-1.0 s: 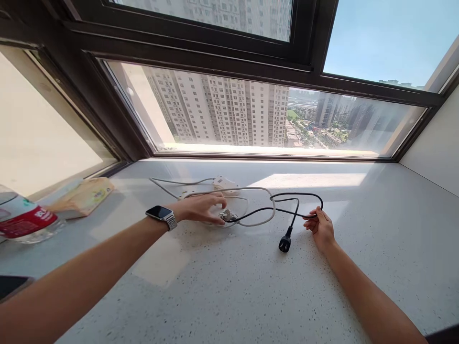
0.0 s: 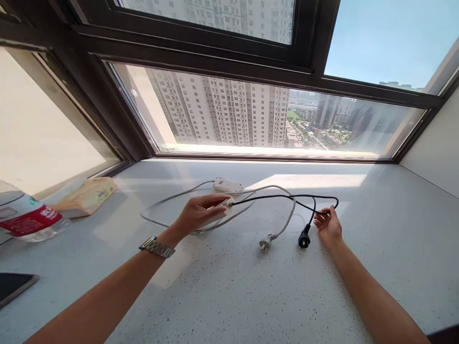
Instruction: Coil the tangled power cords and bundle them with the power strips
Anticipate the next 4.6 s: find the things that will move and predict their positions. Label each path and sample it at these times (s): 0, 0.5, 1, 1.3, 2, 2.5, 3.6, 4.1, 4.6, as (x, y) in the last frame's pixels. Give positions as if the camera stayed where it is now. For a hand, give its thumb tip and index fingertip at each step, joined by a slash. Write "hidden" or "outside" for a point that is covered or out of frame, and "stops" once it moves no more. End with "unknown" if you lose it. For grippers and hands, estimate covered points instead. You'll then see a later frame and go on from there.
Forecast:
yellowed power strip with black cord: (214, 212) (230, 209) (236, 209) (239, 214) (246, 229) (286, 232) (270, 232) (278, 229) (273, 230)
white power strip with grey cord: (228, 185) (228, 185) (228, 185) (228, 185) (228, 185) (228, 185) (228, 185) (228, 185) (233, 174)
left hand: (227, 207)/(231, 198) (249, 207)/(255, 201) (249, 204)/(254, 195) (266, 212)/(265, 200) (277, 248)/(282, 224) (249, 216)/(252, 213) (279, 191)/(279, 182) (303, 207)/(302, 209) (296, 203)/(302, 206)
right hand: (331, 203)/(325, 211) (326, 211)/(321, 207) (338, 207)/(341, 205) (367, 208)/(369, 206) (271, 241)/(272, 222) (310, 221)/(309, 225) (319, 210)/(321, 213) (307, 217)/(312, 230) (299, 226)/(308, 238)

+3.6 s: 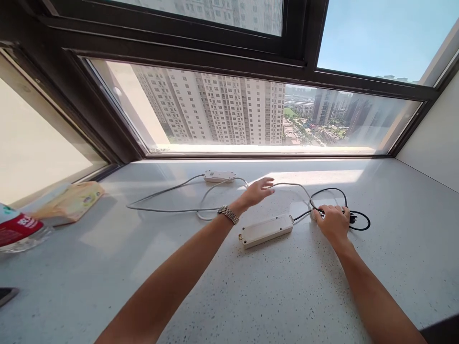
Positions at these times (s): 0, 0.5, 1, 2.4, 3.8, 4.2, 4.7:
yellowed power strip with black cord: (266, 231) (274, 228) (269, 230) (257, 234) (259, 233) (262, 233) (288, 291)
white power strip with grey cord: (219, 176) (219, 176) (219, 175) (219, 176) (209, 170) stops
left hand: (274, 190)/(274, 180) (299, 205)/(299, 207) (293, 201)/(298, 204) (234, 200)/(234, 194) (252, 233)/(252, 210) (259, 246)/(259, 226) (256, 188)/(269, 194)
right hand: (316, 208)/(318, 210) (304, 215)/(309, 227) (296, 224)/(305, 236) (287, 230)/(297, 238) (284, 230)/(288, 217) (308, 209)/(309, 221) (269, 262)/(271, 264)

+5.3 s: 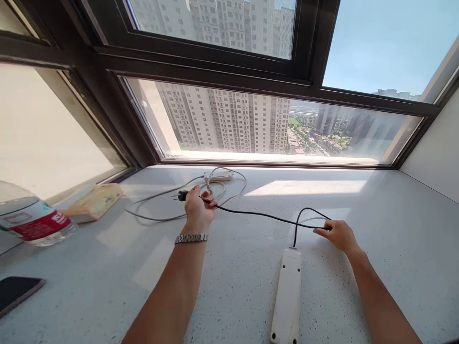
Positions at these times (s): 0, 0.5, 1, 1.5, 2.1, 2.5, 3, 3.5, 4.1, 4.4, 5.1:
yellowed power strip with black cord: (288, 294) (285, 295) (275, 299) (272, 303) (286, 295) (331, 230) (317, 212) (293, 244) (295, 231) (297, 225) (284, 236)
right hand: (313, 229)/(328, 236) (307, 234)/(309, 240) (287, 194)/(289, 202) (270, 209)/(274, 211) (292, 216)/(297, 215) (320, 188)/(327, 190) (310, 198)/(315, 209) (275, 246)/(282, 252) (296, 208)/(309, 230) (315, 195)/(324, 218) (304, 183)/(300, 177)

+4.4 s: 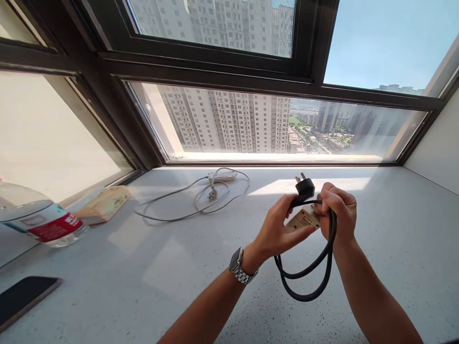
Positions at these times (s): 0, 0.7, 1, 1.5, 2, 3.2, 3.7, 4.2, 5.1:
yellowed power strip with black cord: (302, 223) (289, 233) (280, 226) (309, 213) hidden (403, 231) stops
left hand: (313, 226)/(304, 201) (291, 195)/(285, 194) (279, 191)/(276, 191) (280, 202)/(279, 201) (268, 205)/(265, 202) (222, 170)/(240, 160) unknown
right hand: (320, 192)/(329, 215) (308, 181)/(304, 175) (284, 187)/(266, 200) (308, 186)/(304, 195) unknown

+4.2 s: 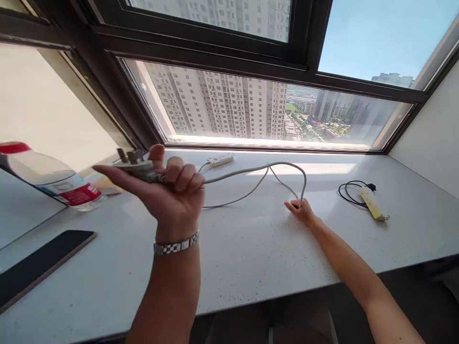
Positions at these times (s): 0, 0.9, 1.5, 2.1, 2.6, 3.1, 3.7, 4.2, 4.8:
white power strip with grey cord: (222, 160) (221, 163) (219, 164) (219, 162) (222, 162) (221, 162) (222, 161) (222, 163) (225, 169)
left hand: (81, 181)/(152, 171) (274, 214)/(260, 225) (280, 216)/(274, 219) (195, 159)/(198, 189) unknown
right hand: (284, 204)/(298, 211) (280, 214)/(281, 219) (291, 195)/(278, 193) (262, 217)/(277, 220) (290, 195)/(302, 203) (299, 188)/(292, 194) (309, 186)/(296, 189) (317, 186)/(295, 188) (276, 207)/(278, 203)

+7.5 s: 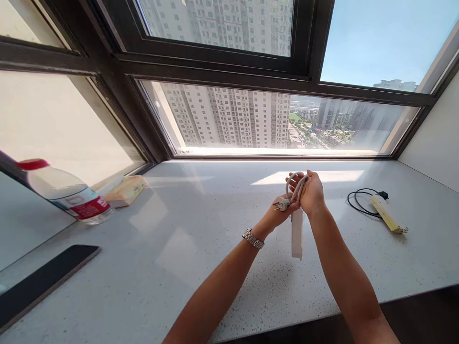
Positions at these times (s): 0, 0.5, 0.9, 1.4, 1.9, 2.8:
white power strip with grey cord: (297, 232) (296, 228) (279, 232) (284, 242) (283, 242) (288, 235)
left hand: (302, 202)/(298, 205) (303, 209)/(300, 211) (296, 215)/(291, 219) (299, 213)/(293, 222) (299, 203)/(292, 215) (288, 196)/(288, 194)
right hand: (307, 172)/(301, 174) (303, 169)/(304, 173) (325, 164)/(313, 167) (327, 158)/(329, 165) (295, 167)/(295, 171) (266, 198)/(275, 194)

